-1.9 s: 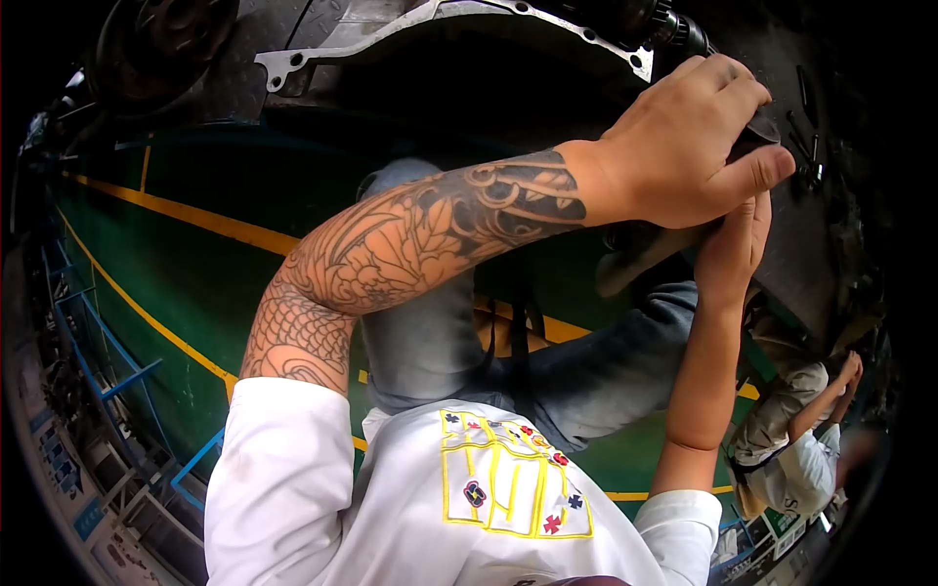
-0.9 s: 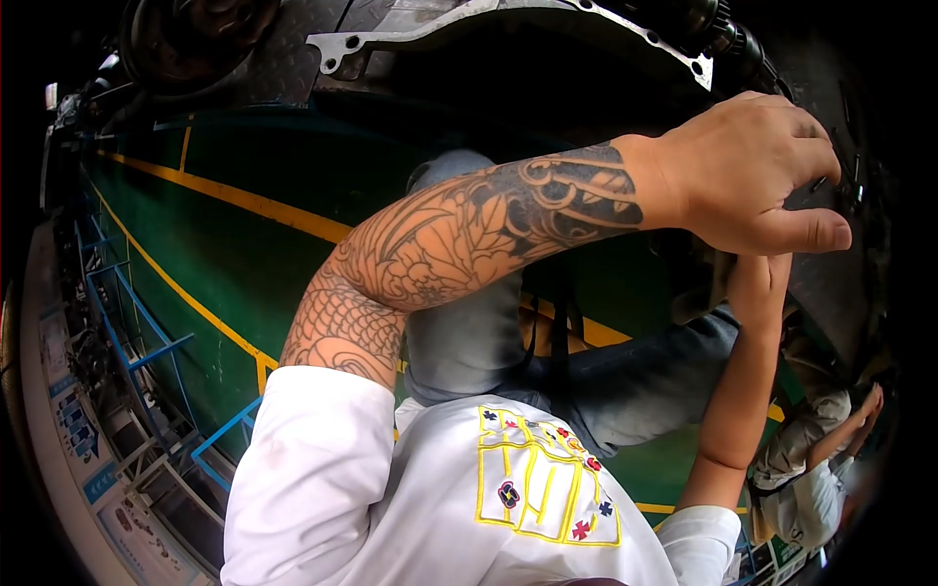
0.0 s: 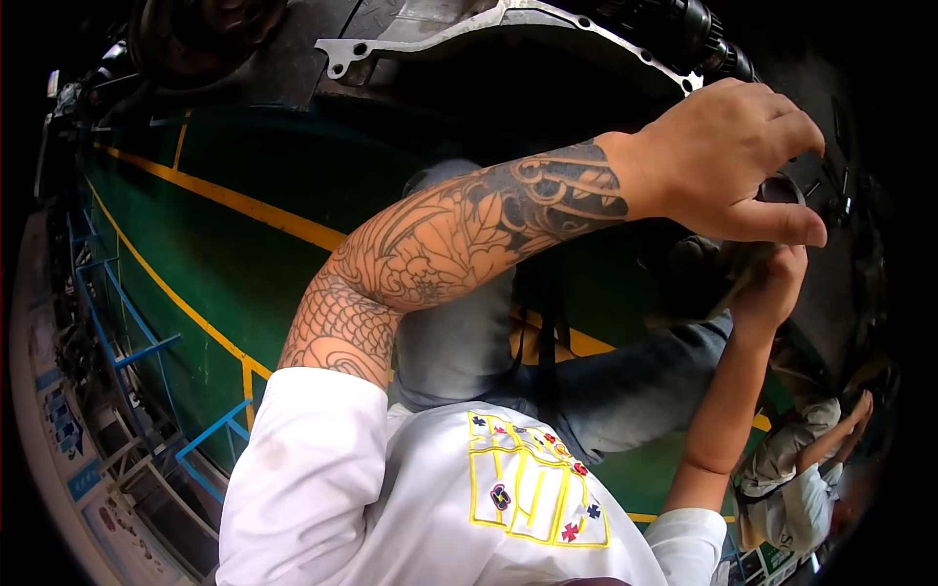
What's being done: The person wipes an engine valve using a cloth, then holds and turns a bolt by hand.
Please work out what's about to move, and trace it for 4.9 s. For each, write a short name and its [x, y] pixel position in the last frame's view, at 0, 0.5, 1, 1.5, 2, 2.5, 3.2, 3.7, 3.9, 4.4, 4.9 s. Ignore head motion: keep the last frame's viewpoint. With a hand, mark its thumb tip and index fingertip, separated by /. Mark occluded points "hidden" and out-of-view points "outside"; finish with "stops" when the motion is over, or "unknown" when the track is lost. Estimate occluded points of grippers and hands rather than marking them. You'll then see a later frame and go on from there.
metal engine valve: [778, 190] [778, 187] [777, 183] [776, 180] hidden hidden hidden hidden [770, 181] [770, 217] [811, 255]
olive green cloth: [709, 278] [691, 281] [687, 274] [695, 273] [690, 272] [684, 273] [695, 293] [706, 321] [743, 262] [756, 252] [735, 311]
left hand: [807, 253]/[808, 146] [805, 256]/[798, 160] [804, 267]/[806, 147] [802, 246]/[789, 137] [801, 262]/[790, 141] [805, 259]/[796, 148] [804, 282]/[810, 182] [780, 296]/[839, 214] [791, 258]/[829, 168] [852, 290]/[888, 256] [791, 291]/[843, 238]
right hand: [771, 237]/[750, 202] [754, 212]/[727, 194] [740, 203]/[727, 184] [774, 225]/[746, 202] [748, 218]/[735, 192] [726, 200]/[709, 182] [730, 211]/[714, 185] [732, 215]/[714, 201] [763, 241]/[740, 214] [769, 252]/[749, 205] [796, 284]/[766, 219]

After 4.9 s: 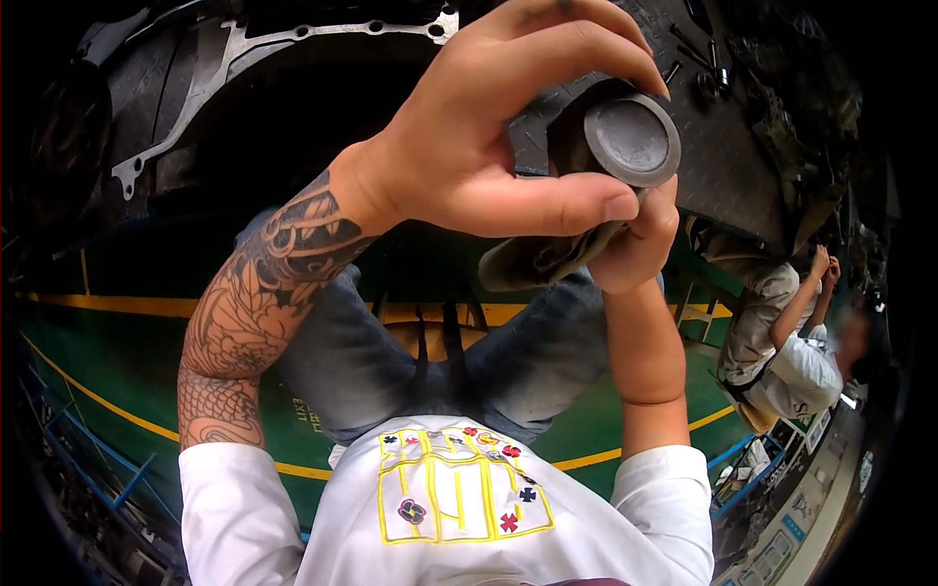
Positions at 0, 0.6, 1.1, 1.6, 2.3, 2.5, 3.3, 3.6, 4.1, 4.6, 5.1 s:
metal engine valve: [630, 139] [609, 20] outside [584, 1] [593, 21] [627, 71] hidden hidden hidden [641, 115] [646, 117]
olive green cloth: [550, 252] [558, 193] [565, 169] [557, 191] [591, 131] [625, 118] [580, 189] [582, 177] [585, 201] [605, 185] [610, 188]
left hand: [615, 197]/[667, 93] [601, 95]/outside [592, 25]/outside [594, 24]/[627, 40] [583, 60]/[600, 78] [579, 74]/[610, 70] [540, 101]/[594, 89] [562, 97]/[589, 88] [551, 129]/[584, 114] [560, 128]/[594, 113] [577, 126]/[587, 117]
right hand: [626, 183]/[555, 126] [604, 152]/[545, 92] [610, 131]/[556, 82] [618, 109]/[571, 94] [688, 106]/[646, 60] [706, 106]/[664, 51] [683, 107]/[628, 79] [658, 103]/[637, 71] [678, 116]/[641, 91] [668, 130]/[640, 101] [672, 136]/[643, 92]

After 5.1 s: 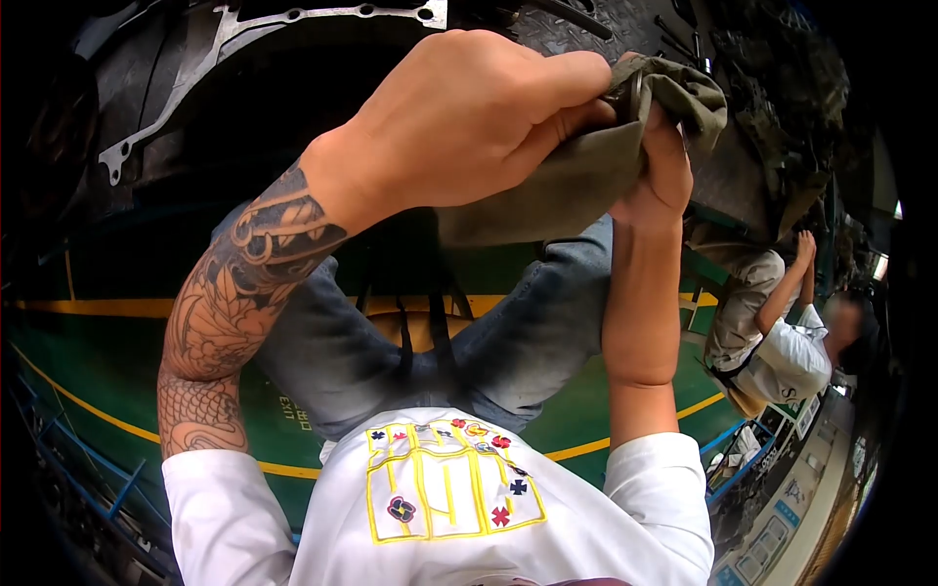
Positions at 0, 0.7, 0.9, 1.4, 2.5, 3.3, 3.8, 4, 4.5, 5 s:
metal engine valve: [627, 97] [607, 57] [603, 61] [591, 58] [631, 310] [626, 131] [615, 169] [623, 150] [576, 108] [561, 85]
olive green cloth: [594, 164] [569, 172] [562, 174] [581, 142] [640, 148] [684, 163] [704, 165] [687, 155] [558, 100] [539, 108]
left hand: [560, 106]/[570, 97] [584, 84]/[561, 74] [584, 85]/[569, 76] [572, 77]/[569, 66] [576, 285]/[666, 266] [623, 140]/[617, 142] [570, 163]/[609, 146] [575, 132]/[609, 124] [565, 111]/[564, 102] [532, 55]/[509, 63]
right hand: [653, 114]/[624, 73] [663, 90]/[614, 63] [671, 99]/[605, 57] [700, 112]/[612, 43] [631, 38]/outside [667, 100]/[664, 62] [741, 109]/[716, 63] [724, 108]/[684, 57] [550, 65]/[534, 51] [546, 79]/[518, 69]

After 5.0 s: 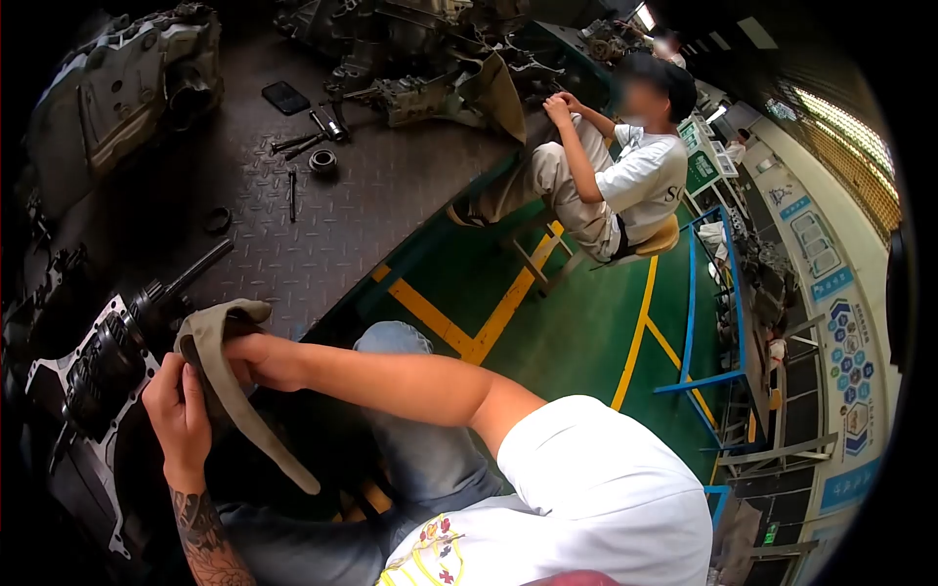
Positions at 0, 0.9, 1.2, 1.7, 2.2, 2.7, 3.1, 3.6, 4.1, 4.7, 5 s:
metal engine valve: [215, 352] [182, 357] [196, 363] [200, 358] [199, 356] [201, 353] [201, 356] [202, 360] [202, 363] [200, 362] [201, 353]
olive green cloth: [227, 366] [236, 391] [238, 373] [243, 365] [247, 358] [252, 364] [240, 383] [245, 383] [246, 382] [236, 388] [236, 387]
left hand: [189, 362]/[191, 371] [177, 362]/[175, 362] [190, 364]/[187, 376] [199, 367]/[192, 372] [199, 365]/[189, 365] [195, 364]/[196, 369] [206, 367]/[197, 368] [211, 372]/[196, 373] [208, 371]/[195, 371] [211, 381]/[193, 371] [192, 374]/[186, 370]
right hand: [212, 352]/[200, 361] [203, 334]/[187, 342] [209, 345]/[192, 330] [201, 323]/[189, 311] [211, 335]/[198, 322] [215, 342]/[207, 330] [192, 338]/[190, 352] [194, 345]/[194, 350] [196, 355]/[196, 349] [211, 406]/[189, 358] [223, 403]/[187, 361]

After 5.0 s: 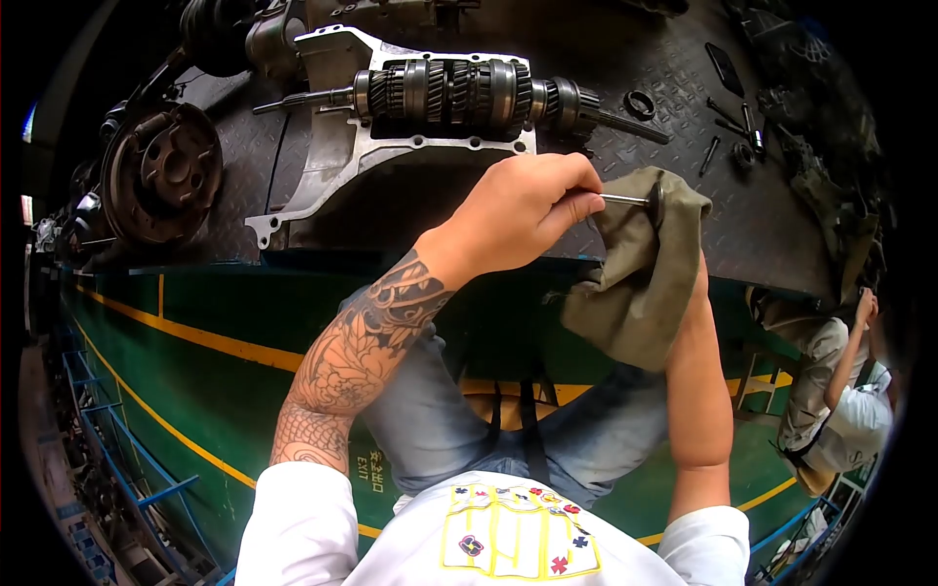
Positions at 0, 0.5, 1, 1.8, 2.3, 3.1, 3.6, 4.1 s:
metal engine valve: [627, 201] [629, 208] [640, 203] [631, 203] [639, 208] [622, 222] [616, 198] hidden
olive green cloth: [645, 267] [642, 265] [640, 267] [638, 272] [635, 278] [632, 280] [624, 285] [650, 280]
left hand: [596, 203]/[589, 193] [593, 212]/[591, 198] [607, 205]/[594, 205] [607, 209]/[595, 194] [613, 216]/[597, 209] [607, 226]/[595, 229] [604, 207]/[591, 194] [621, 220]/[588, 224]
right hand: [600, 257]/[629, 197] [597, 259]/[632, 191] [599, 257]/[643, 205] [596, 258]/[643, 197] [602, 253]/[671, 200] [591, 273]/[621, 210] [591, 258]/[620, 204] [621, 225]/[631, 195]

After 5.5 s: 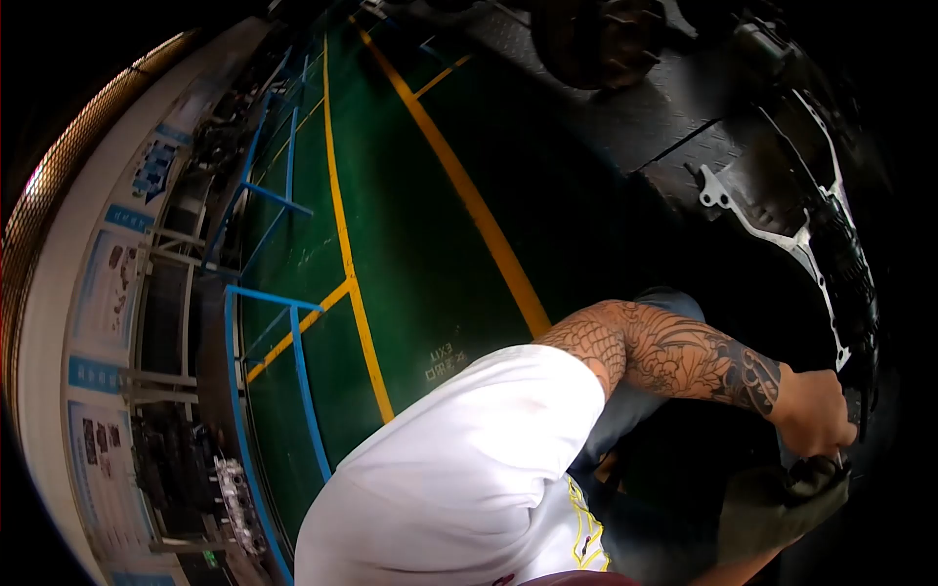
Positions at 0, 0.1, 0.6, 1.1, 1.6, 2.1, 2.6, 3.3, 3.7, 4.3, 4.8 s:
metal engine valve: [838, 459] [837, 462] [838, 462] [839, 461] [841, 463] [840, 466] [827, 454] [816, 478] hidden hidden hidden
olive green cloth: [780, 505] [780, 509] [781, 509] [781, 510] [782, 512] [782, 518] [801, 477] [810, 488] [833, 494] [828, 503] [823, 512]
left hand: [821, 459]/[824, 434] [821, 461]/[821, 442] [835, 454]/[816, 459] [830, 463]/[819, 460] [830, 468]/[830, 455] [834, 458]/[836, 448] [831, 429]/[833, 426] [817, 474]/[815, 462] [815, 469]/[807, 469] [812, 471]/[800, 468] [820, 469]/[812, 464]
right hand: [832, 461]/[830, 450] [836, 453]/[833, 443] [839, 456]/[833, 445] [843, 453]/[832, 441] [844, 458]/[830, 446] [847, 466]/[831, 454] [839, 463]/[836, 435] [845, 471]/[842, 455] [828, 488]/[832, 479] [819, 497]/[824, 486] [826, 496]/[825, 491]

